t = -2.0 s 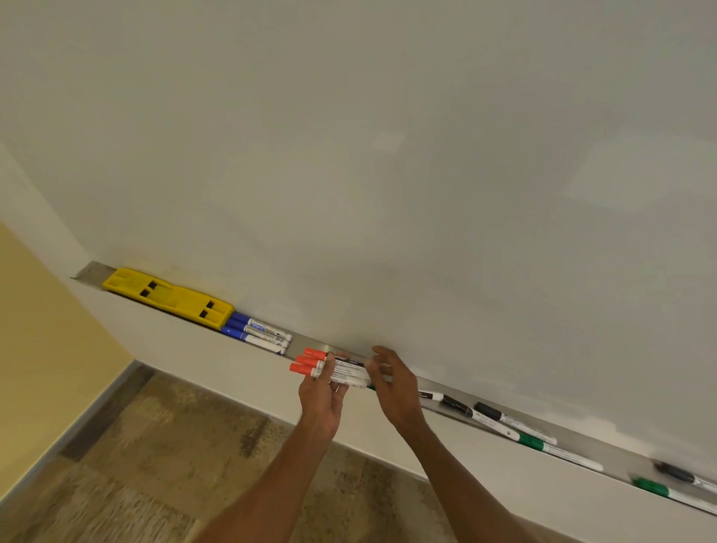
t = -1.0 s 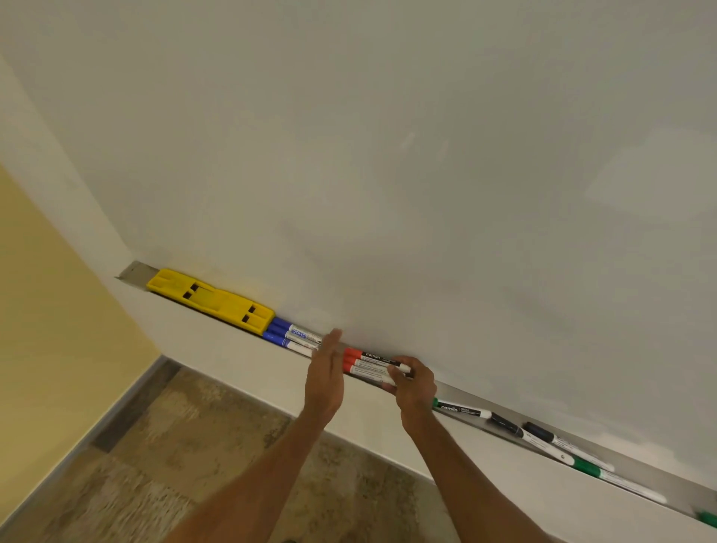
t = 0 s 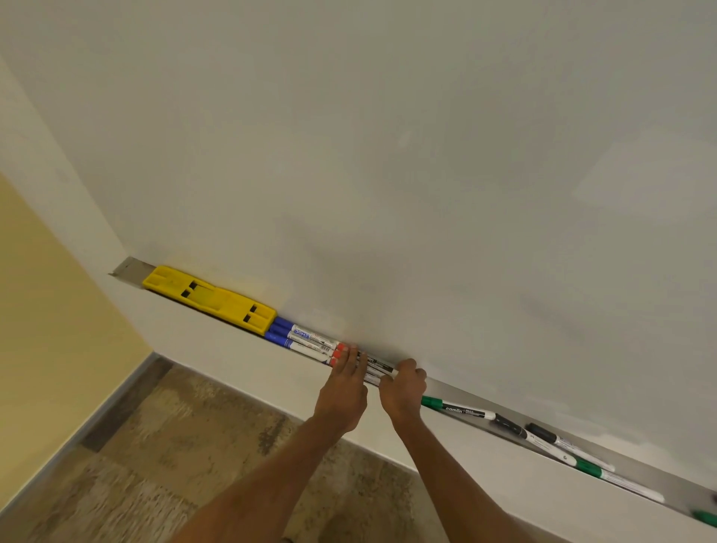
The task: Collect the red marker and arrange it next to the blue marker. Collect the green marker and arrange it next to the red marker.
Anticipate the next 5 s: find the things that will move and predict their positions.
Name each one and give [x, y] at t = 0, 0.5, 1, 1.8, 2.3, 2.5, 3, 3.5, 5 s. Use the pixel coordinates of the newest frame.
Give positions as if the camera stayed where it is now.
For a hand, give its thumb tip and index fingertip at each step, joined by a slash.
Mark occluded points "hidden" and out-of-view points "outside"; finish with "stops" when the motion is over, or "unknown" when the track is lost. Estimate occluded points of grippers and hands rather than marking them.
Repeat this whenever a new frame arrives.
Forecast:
green marker with black label: [458, 409] [458, 409] [442, 406] [431, 387] [454, 410] [474, 422] [504, 434] [549, 456] [577, 468]
green marker: [618, 480] [618, 480] [618, 480] [618, 480] [618, 480] [615, 479] [611, 478] [618, 462] [629, 477]
left hand: [364, 380]/[360, 347] [367, 376]/[362, 346] [407, 390]/[404, 363] [437, 394]/[436, 386] [474, 409]/[485, 403] [500, 421]/[515, 419] [553, 441]/[552, 433] [616, 471]/[605, 454] [646, 482]/[633, 463]
right hand: [391, 380]/[399, 370] [404, 380]/[404, 371] [457, 419]/[446, 397] [458, 403]/[451, 396] [550, 439]/[541, 429] [606, 466]/[595, 445] [645, 495]/[632, 479] [652, 486]/[640, 473] outside

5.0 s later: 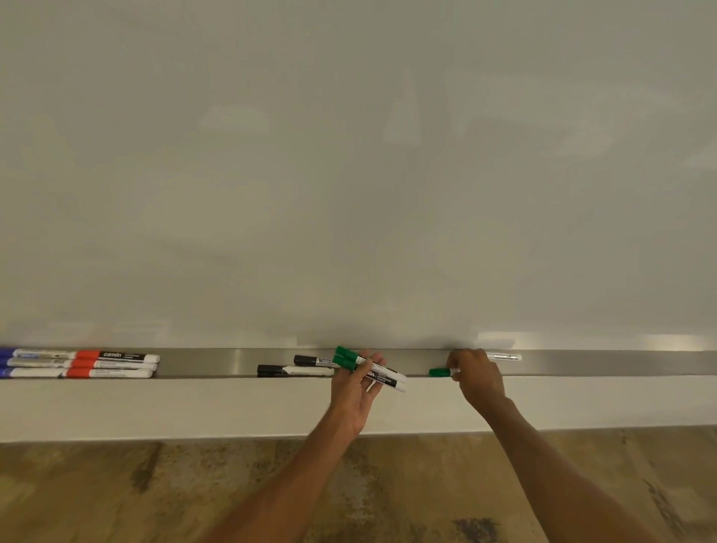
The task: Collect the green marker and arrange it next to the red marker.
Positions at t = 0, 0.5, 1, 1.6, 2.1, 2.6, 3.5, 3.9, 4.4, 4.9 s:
green marker with black label: [371, 374] [368, 377] [325, 379] [242, 377] [210, 365] [204, 362] [196, 365] stops
green marker: [372, 365] [371, 369] [327, 369] [244, 368] [209, 373] [204, 369] stops
green marker: [459, 373] [382, 357] [334, 361] [249, 357] [218, 353] [206, 352] [198, 357] stops
left hand: [372, 364]/[370, 352] [378, 367]/[373, 355] [331, 360]/[330, 356] [231, 359]/[238, 357] [187, 360]/[177, 351] [150, 380]/[150, 340] [179, 388]/[178, 349] [185, 391]/[180, 350] [180, 393]/[137, 358] [179, 394]/[137, 356]
right hand: [464, 372]/[452, 367] [382, 361]/[374, 353] [343, 362]/[326, 354] [269, 359]/[269, 358] [241, 354]/[241, 352] [226, 352]/[228, 348] [229, 367]/[228, 361] [230, 375]/[229, 359] [228, 370]/[231, 356] [235, 367]/[232, 357]

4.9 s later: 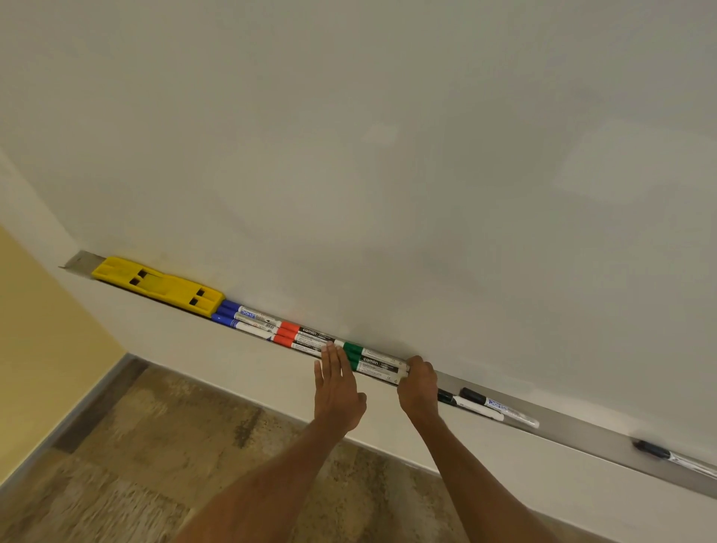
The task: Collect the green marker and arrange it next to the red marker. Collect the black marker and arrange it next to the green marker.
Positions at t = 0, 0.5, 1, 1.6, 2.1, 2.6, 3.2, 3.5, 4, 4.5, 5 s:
black marker: [468, 405] [466, 406] [469, 407] [475, 390] [470, 406] [475, 415] [518, 422] [539, 431] [563, 436] [558, 435] [561, 429]
black marker: [500, 408] [500, 408] [500, 408] [500, 408] [481, 403] [462, 386] [473, 396] [489, 405] [510, 410] [508, 413] [511, 408]
black marker: [678, 459] [678, 459] [678, 459] [678, 459] [678, 459] [678, 459] [678, 459] [678, 459] [684, 462] [639, 454] [549, 408]
left hand: [360, 388]/[335, 343] [398, 387]/[393, 348] [431, 393]/[431, 370] [469, 386]/[474, 382] [456, 392]/[462, 387] [472, 400]/[466, 394] [513, 408]/[512, 403] [532, 414]/[528, 410] [558, 418]/[546, 411] [558, 420]/[542, 410] [571, 428]/[559, 415]
right hand: [412, 380]/[408, 369] [449, 389]/[444, 383] [463, 403]/[460, 397] [472, 384]/[459, 383] [542, 424]/[519, 407] [523, 416]/[502, 404] [530, 421]/[513, 417] [602, 438]/[587, 421] [679, 483]/[659, 452] [629, 454]/[618, 438] [560, 403]/[549, 392]

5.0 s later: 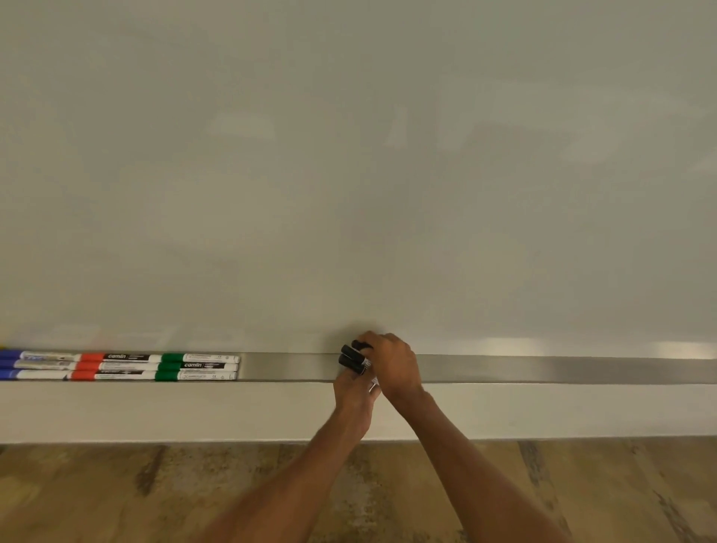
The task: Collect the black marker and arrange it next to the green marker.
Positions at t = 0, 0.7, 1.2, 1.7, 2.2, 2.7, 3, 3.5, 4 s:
black marker: [365, 371] [325, 375] [290, 376] [284, 374] [284, 377] [274, 376] stops
black marker: [366, 362] [328, 365] [296, 364] [290, 362] [292, 367] [283, 367] stops
black marker: [373, 354] [331, 357] [299, 358] [289, 356] [290, 359] [278, 359] stops
left hand: [381, 366]/[376, 357] [332, 361]/[326, 356] [294, 361]/[290, 361] [243, 351]/[235, 344] [269, 368]/[275, 345] [259, 374]/[268, 343] [260, 378]/[266, 346] stops
right hand: [367, 347]/[360, 340] [344, 346]/[341, 342] [323, 361]/[321, 356] [311, 360]/[310, 357] [310, 361]/[309, 358] [302, 366]/[310, 356] [309, 369]/[312, 359] [312, 374]/[311, 363] [297, 367]/[309, 360]

